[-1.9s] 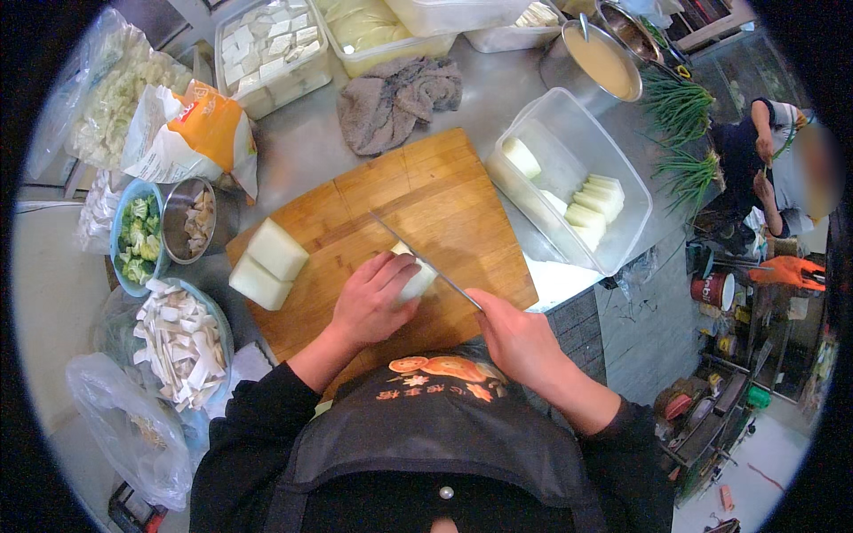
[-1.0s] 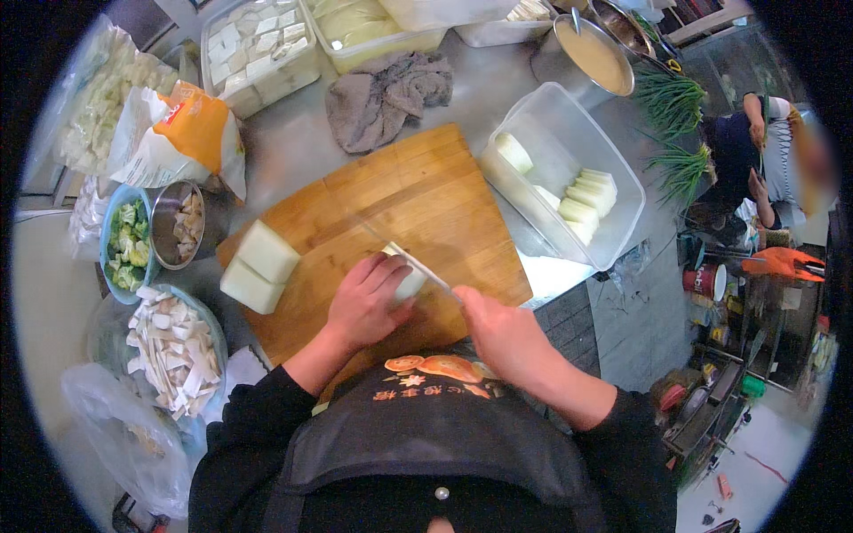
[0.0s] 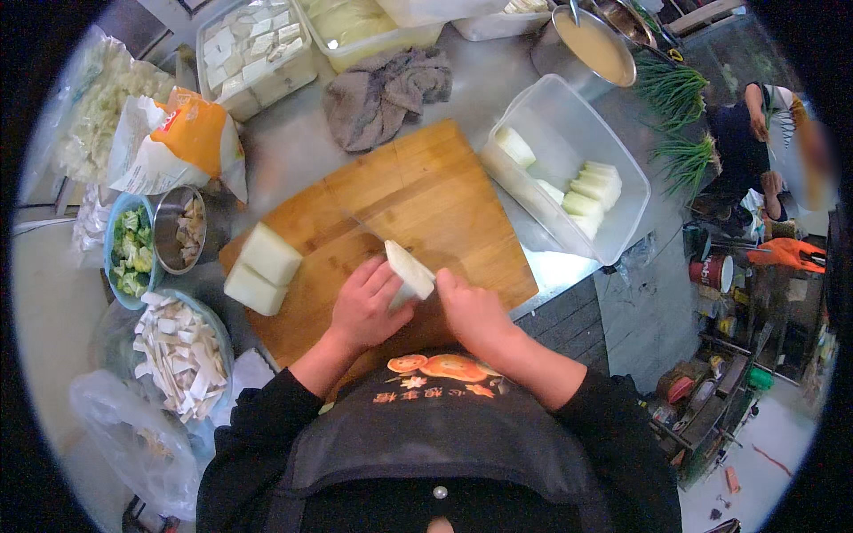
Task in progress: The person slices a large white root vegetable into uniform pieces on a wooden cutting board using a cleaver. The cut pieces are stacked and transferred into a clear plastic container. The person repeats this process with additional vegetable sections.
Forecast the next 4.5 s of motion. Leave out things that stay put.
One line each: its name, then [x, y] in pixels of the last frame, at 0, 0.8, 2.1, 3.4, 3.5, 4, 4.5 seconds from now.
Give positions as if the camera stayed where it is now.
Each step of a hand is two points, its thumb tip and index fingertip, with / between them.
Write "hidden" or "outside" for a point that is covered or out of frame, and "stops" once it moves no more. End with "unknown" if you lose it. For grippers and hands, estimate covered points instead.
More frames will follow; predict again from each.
steel cleaver: [389, 247] [402, 246] [442, 235] [398, 258] [392, 252] [394, 254] [387, 233]
peeled white vegetable block: [401, 284] [404, 273] [382, 291] [399, 284] [401, 286] [402, 284] [402, 295]
thin white vegetable slice: hidden hidden [354, 215] [425, 196] stops
left hand: [406, 300]/[408, 270] [409, 299]/[406, 270] [354, 231]/[337, 204] [394, 292]/[402, 272] [396, 292]/[404, 273] [395, 292]/[401, 274] [397, 294]/[397, 279]
right hand: [451, 293]/[451, 282] [473, 309]/[479, 302] [489, 299]/[499, 286] [468, 317]/[469, 308] [454, 304]/[456, 297] [467, 316]/[468, 306] [444, 292]/[449, 281]

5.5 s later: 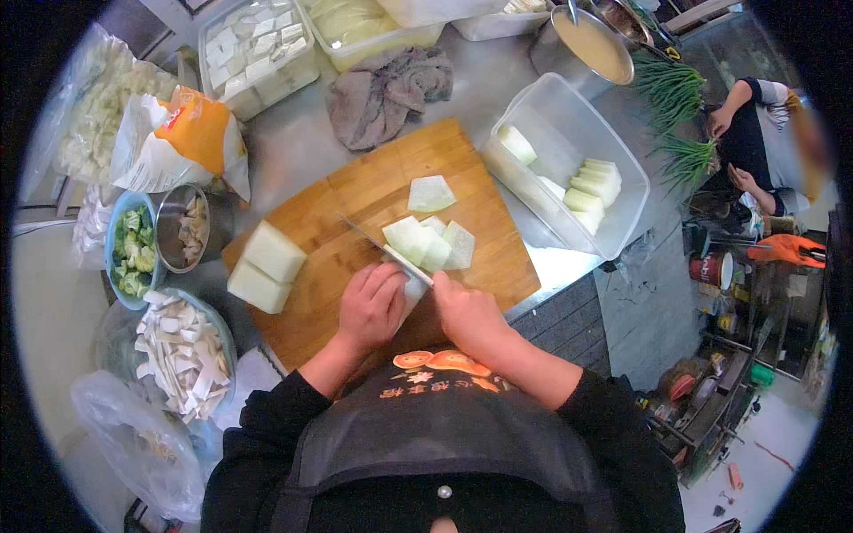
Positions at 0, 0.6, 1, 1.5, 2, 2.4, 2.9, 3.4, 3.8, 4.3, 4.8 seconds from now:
steel cleaver: [385, 249] [385, 252] [390, 258] [387, 247] [380, 255] [382, 260] [379, 262] [384, 263] [378, 260] [372, 252] [380, 267]
left hand: [398, 289]/[403, 277] [397, 291]/[400, 280] [395, 292]/[397, 279] [396, 293]/[396, 282] [396, 294]/[393, 282] [395, 292]/[393, 285] [393, 293]/[390, 284] [384, 300]/[391, 288] stops
right hand: [445, 297]/[446, 290] [442, 299]/[443, 290] [462, 318]/[462, 307] [446, 303]/[454, 296] [442, 306]/[445, 297] [438, 307]/[439, 298] [437, 313]/[439, 305] [453, 323]/[454, 316] [436, 310]/[436, 301] [431, 302]/[431, 293] [449, 326]/[450, 316]

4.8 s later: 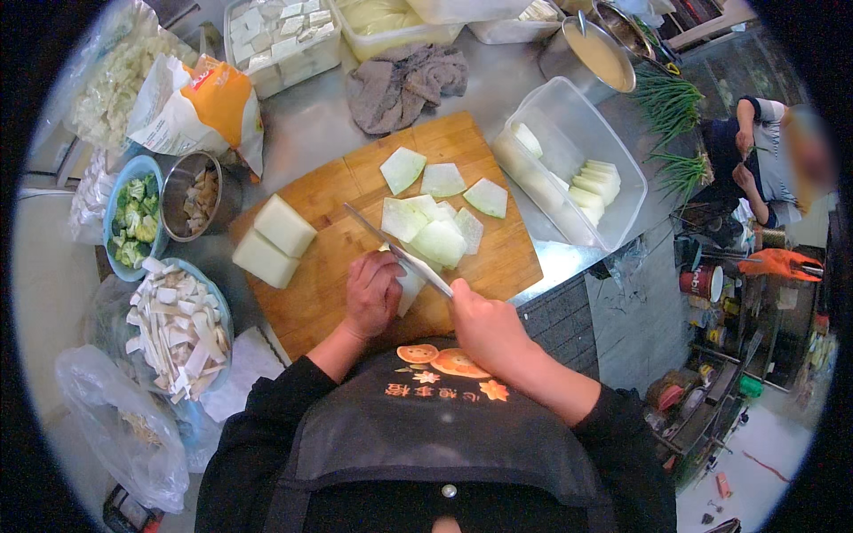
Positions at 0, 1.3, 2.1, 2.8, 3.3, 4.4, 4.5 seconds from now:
steel cleaver: [393, 247] [390, 255] [388, 244] [386, 239] [405, 264] [398, 244] [397, 247]
right hand: [458, 308]/[460, 298] [459, 313]/[461, 306] [441, 295]/[447, 285] [436, 289]/[444, 275] [465, 322]/[473, 313] [445, 294]/[452, 282] [448, 304]/[459, 291]

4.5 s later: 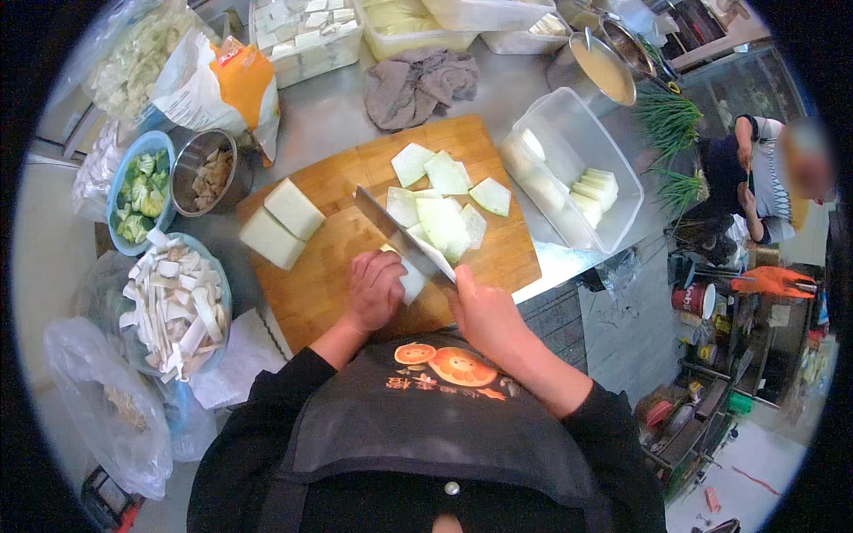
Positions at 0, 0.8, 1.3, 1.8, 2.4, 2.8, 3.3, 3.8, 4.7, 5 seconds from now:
steel cleaver: [403, 237] [388, 251] [400, 257] [399, 240] [394, 258] [390, 254] [398, 257] [394, 257] [373, 272] [370, 267]
peeled white vegetable block: [408, 277] [409, 288] [407, 283] [405, 280] [405, 284] [408, 287] [404, 283] [408, 287] [393, 296] [392, 296]
left hand: [398, 280]/[401, 269] [398, 286]/[401, 276] [398, 286]/[400, 274] [395, 286]/[399, 274] [394, 286]/[398, 275] [397, 287]/[399, 278] [395, 286]/[395, 276] [397, 285]/[395, 277] [384, 298]/[378, 291] [385, 296]/[379, 292]
right hand: [450, 295]/[461, 284] [441, 298]/[443, 287] [457, 314]/[462, 303] [447, 297]/[456, 285] [458, 315]/[459, 306] [441, 307]/[445, 295] [455, 319]/[466, 308] [442, 311]/[447, 299] [435, 315]/[437, 306] [430, 309]/[431, 298]

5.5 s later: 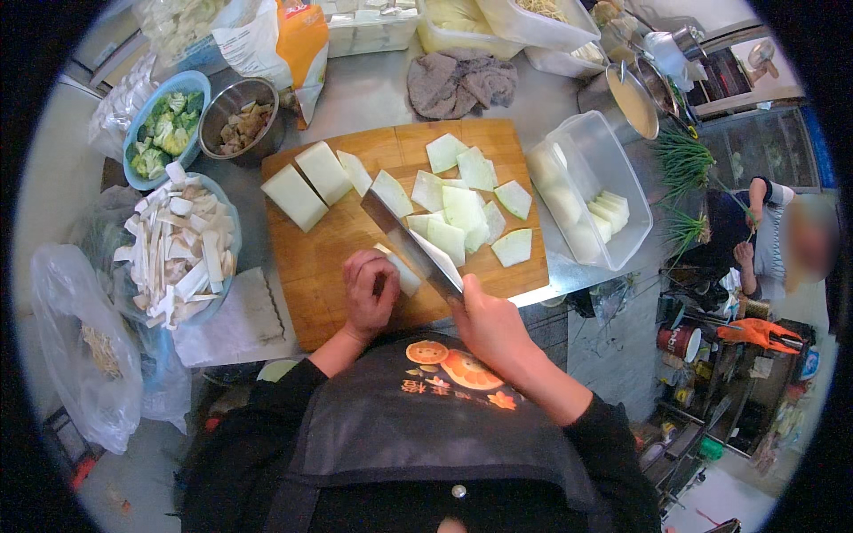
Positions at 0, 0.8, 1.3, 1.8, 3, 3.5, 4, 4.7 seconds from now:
steel cleaver: [409, 244] [388, 248] [423, 234] [436, 256] [441, 266] [431, 267] [428, 274] [389, 246]
left hand: [395, 274]/[389, 268] [398, 277]/[392, 268] [397, 276]/[391, 269] [366, 264]/[363, 248] [398, 296]/[389, 246] [401, 282]/[387, 257] [398, 279]/[390, 260] [402, 283]/[389, 264]
right hand: [451, 304]/[466, 294] [435, 298]/[440, 286] [458, 294]/[473, 282] [475, 316]/[490, 306] [477, 324]/[491, 317] [474, 325]/[489, 318] [473, 331]/[487, 323] [436, 298]/[442, 288]

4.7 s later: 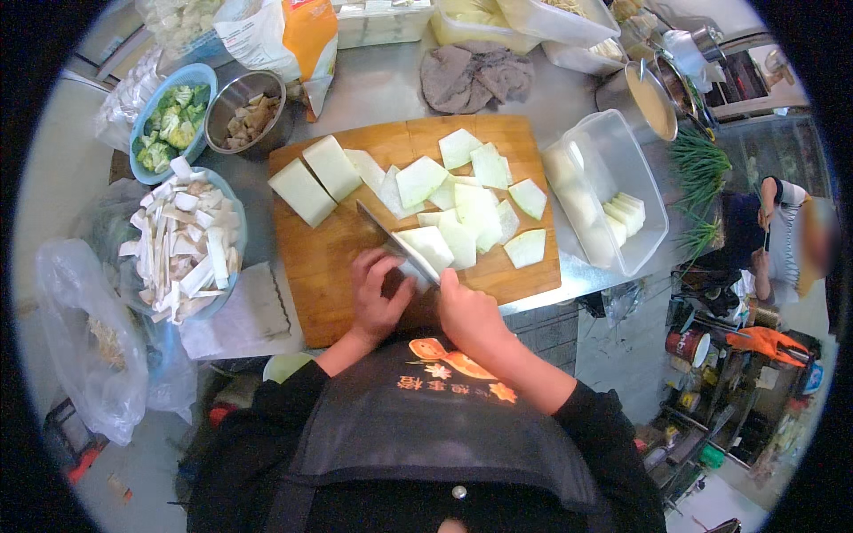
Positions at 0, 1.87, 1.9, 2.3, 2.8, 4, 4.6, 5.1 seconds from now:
steel cleaver: [397, 244] [419, 256] [420, 257] [427, 275] [410, 262] [378, 246] [381, 255] [387, 266]
peeled white vegetable block: [411, 270] [408, 273] [409, 272] [408, 275] [402, 274] [388, 265] [400, 268] [400, 268]
left hand: [410, 281]/[397, 262] [408, 278]/[395, 262] [408, 278]/[395, 261] [408, 278]/[395, 261] [407, 281]/[394, 264] [392, 282]/[377, 257] [408, 238]/[410, 230] [401, 253]/[431, 234]
right hand: [445, 297]/[450, 287] [461, 319]/[478, 307] [462, 321]/[479, 310] [469, 334]/[485, 324] [453, 321]/[468, 311] [428, 299]/[430, 288] [420, 301]/[424, 295] [419, 302]/[423, 295]

